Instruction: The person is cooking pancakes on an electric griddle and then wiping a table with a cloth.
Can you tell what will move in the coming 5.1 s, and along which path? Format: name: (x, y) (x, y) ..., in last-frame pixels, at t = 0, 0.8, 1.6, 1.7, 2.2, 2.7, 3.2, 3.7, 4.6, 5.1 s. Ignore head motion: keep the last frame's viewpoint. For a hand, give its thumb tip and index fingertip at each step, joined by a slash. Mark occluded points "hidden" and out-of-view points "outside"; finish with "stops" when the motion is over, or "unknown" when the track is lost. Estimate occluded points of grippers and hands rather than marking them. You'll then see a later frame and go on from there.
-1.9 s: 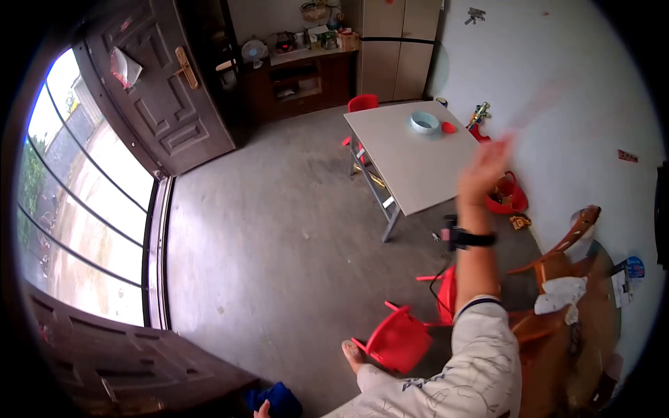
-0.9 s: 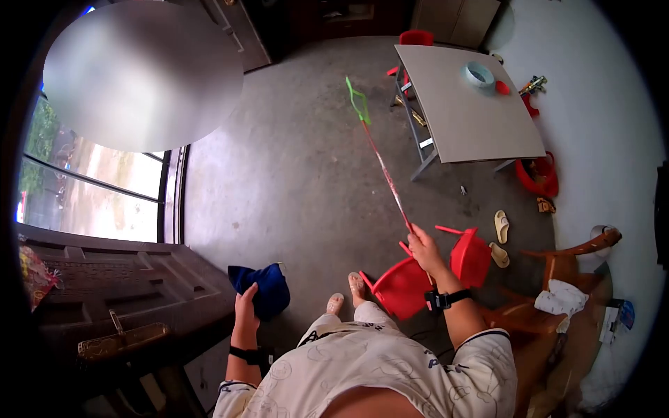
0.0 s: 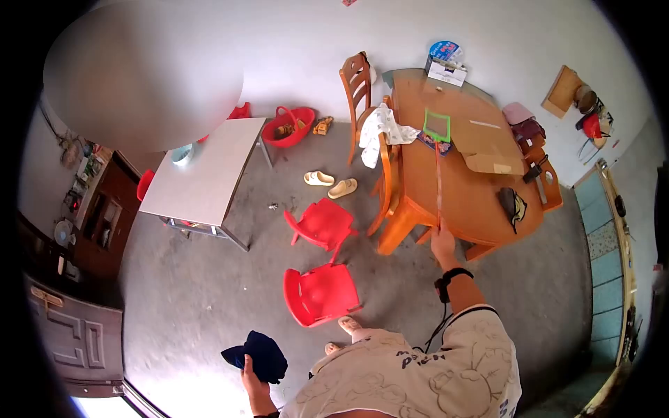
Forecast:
green net with long red handle: (438, 167) (435, 172) (435, 172) (435, 172) (435, 172) (435, 172) (435, 172) (436, 179) (450, 88) (232, 70)
dark blue cloth: (259, 356) (237, 283) (226, 233) (225, 223) (190, 191) (193, 260) (213, 276) (243, 317) (197, 343) (187, 361)
left hand: (245, 355)/(250, 350) (251, 301)/(237, 290) (59, 284)/(64, 258) (58, 262)/(63, 242) (178, 200)/(184, 199) (187, 251)/(194, 250) (206, 268)/(211, 268) (231, 311)/(233, 308) (187, 340)/(191, 338) (177, 361)/(181, 359)
right hand: (435, 223)/(443, 211) (261, 267)/(246, 279) (229, 216)/(223, 222) (227, 206)/(222, 212) (190, 210)/(195, 202) (262, 235)/(275, 217) (429, 240)/(444, 232) (449, 234)/(457, 227) (338, 184)/(364, 162) (123, 193)/(141, 149)

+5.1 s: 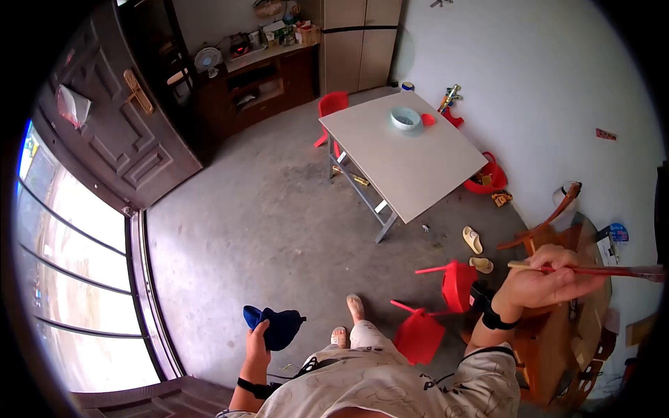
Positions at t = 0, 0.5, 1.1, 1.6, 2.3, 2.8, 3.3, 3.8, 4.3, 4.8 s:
green net with long red handle: (638, 272) (580, 122) (282, 220) (344, 211) (538, 333) (556, 341) stops
dark blue cloth: (277, 326) (281, 297) (273, 313) (284, 319) (329, 333) (378, 346) (366, 334) (320, 296) (280, 285) (272, 284)
small red plastic chair: (419, 335) (419, 335) (419, 335) (419, 335) (419, 335) (419, 335) (403, 344) (417, 329) (352, 269) (324, 196)
left hand: (266, 319)/(269, 316) (271, 294)/(273, 292) (263, 310)/(265, 309) (275, 314)/(278, 311) (327, 324)/(333, 318) (379, 339)/(379, 333) (366, 325)/(363, 322) (317, 289)/(317, 290) (277, 279)/(279, 280) (264, 278)/(264, 283)
right hand: (577, 272)/(606, 258) (483, 87)/(517, 78) (322, 250)/(319, 241) (386, 276)/(378, 272) (490, 378)/(500, 375) (534, 378)/(542, 375) (389, 355)/(387, 357) (403, 341)/(401, 339) (351, 285)/(347, 284) (325, 211)/(320, 211)

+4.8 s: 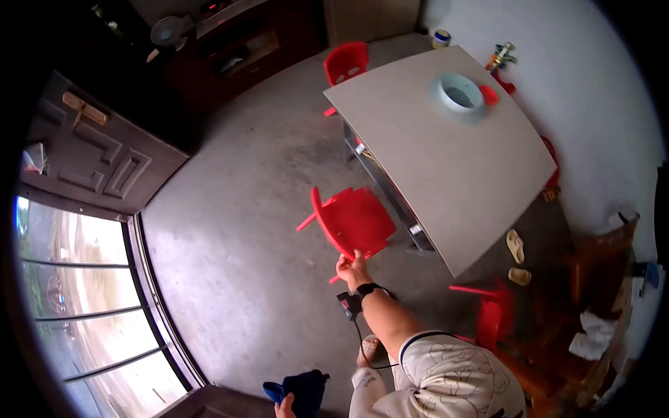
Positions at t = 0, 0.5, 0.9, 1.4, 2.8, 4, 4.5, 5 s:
dark blue cloth: (300, 392) (317, 373) (322, 369) (396, 367) (477, 279) (525, 191) (525, 145) (477, 175)
small red plastic chair: (352, 222) (367, 176) stops
small red plastic chair: (493, 316) (493, 316) (493, 316) (493, 316) (501, 248) (511, 243) stops
left hand: (289, 393)/(288, 386) (308, 379)/(303, 375) (313, 370)/(313, 362) (394, 367)/(391, 353) (477, 280)/(469, 273) (424, 229)/(402, 223) (450, 230)/(415, 212) (448, 231)/(415, 213)
right hand: (354, 245)/(348, 247) (366, 198)/(361, 204) (424, 281)/(422, 284) (495, 346)/(487, 340) (521, 255)/(522, 251) (521, 205)/(521, 188) (515, 144)/(519, 136) (478, 190)/(471, 173)

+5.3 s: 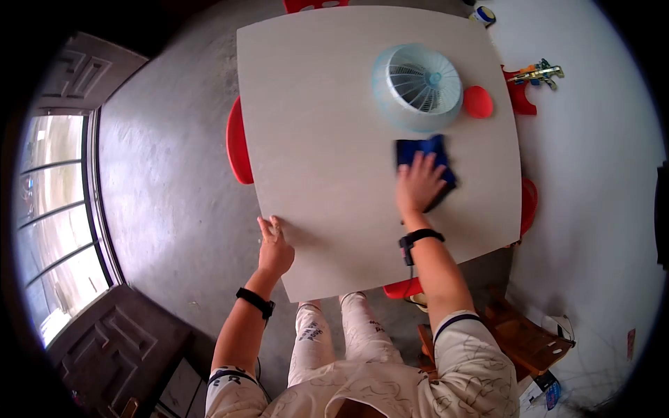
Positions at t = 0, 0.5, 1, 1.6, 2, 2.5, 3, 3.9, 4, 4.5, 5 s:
dark blue cloth: (423, 170) (419, 258) (346, 252) (505, 203) (482, 159) (472, 159) (503, 166) (396, 181) (401, 182) (401, 182) (397, 178)
small red bowl: (478, 102) (478, 102) (478, 102) (478, 102) (478, 102) (478, 102) (478, 102) (478, 102) (478, 102) (509, 159) (502, 206)
left hand: (283, 243)/(270, 215) (280, 261)/(274, 231) (294, 255)/(282, 222) (367, 207)/(341, 151) stops
right hand: (401, 168)/(418, 154) (400, 273)/(406, 256) (339, 271)/(344, 252) (506, 187)/(518, 187) (481, 156)/(491, 144) (475, 160)/(480, 147) (502, 148)/(513, 144) (443, 155)/(446, 140) (476, 130)/(481, 120) (499, 177)/(501, 177) (421, 188)/(434, 166)

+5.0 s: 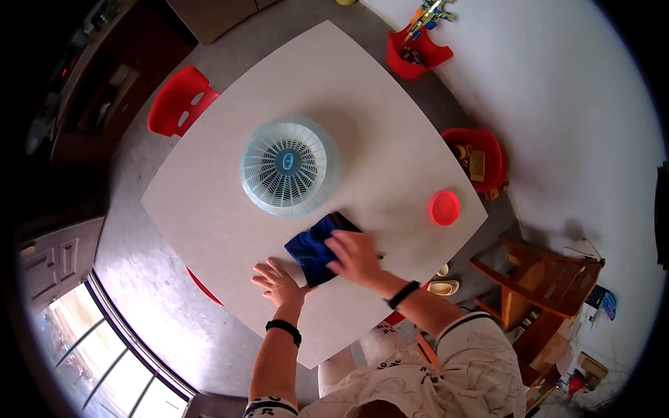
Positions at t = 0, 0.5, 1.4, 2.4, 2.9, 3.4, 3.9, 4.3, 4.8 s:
dark blue cloth: (324, 248) (391, 167) (374, 129) (315, 219) (320, 322) (299, 282) (372, 296) (329, 330) (285, 308)
left hand: (312, 287)/(266, 258) (313, 285)/(267, 258) (312, 287)/(267, 261) (259, 344)/(248, 336) (249, 346)/(241, 337) (252, 357)/(246, 348) (265, 367)/(259, 357) (229, 364)/(225, 355) (163, 353)/(162, 347)
right hand: (339, 259)/(338, 236) (374, 162)/(386, 142) (353, 128)/(360, 106) (280, 213)/(301, 199) (302, 342)/(292, 329) (274, 302)/(275, 284) (351, 309)/(358, 295) (304, 334)/(315, 324) (256, 302)/(274, 298)

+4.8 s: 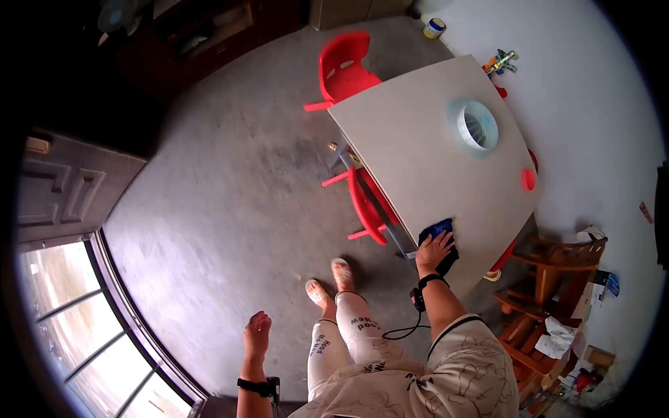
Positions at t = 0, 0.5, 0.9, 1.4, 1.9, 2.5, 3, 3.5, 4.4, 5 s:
dark blue cloth: (438, 247) (381, 153) (380, 100) (371, 150) (432, 160) (402, 158) (365, 106) (409, 155) (421, 172) (408, 114)
small red plastic chair: (346, 71) (346, 71) (346, 71) (346, 71) (346, 71) (346, 71) (381, 54) (413, 44) (480, 44) (516, 90)
left hand: (271, 316)/(265, 308) (256, 208)/(253, 202) (259, 143)/(258, 139) (246, 78)/(250, 78) (300, 50)/(303, 52) (335, 49)/(332, 40) (366, 39)/(365, 42) (405, 23)/(402, 27) (472, 30)/(472, 30) (511, 87)/(510, 85)
right hand: (430, 232)/(446, 228) (359, 151)/(378, 135) (364, 92)/(380, 82) (360, 141)/(382, 144) (433, 147)/(447, 162) (397, 148)/(415, 155) (363, 100)/(381, 110) (416, 150)/(425, 166) (425, 171)/(431, 186) (415, 118)/(411, 130)

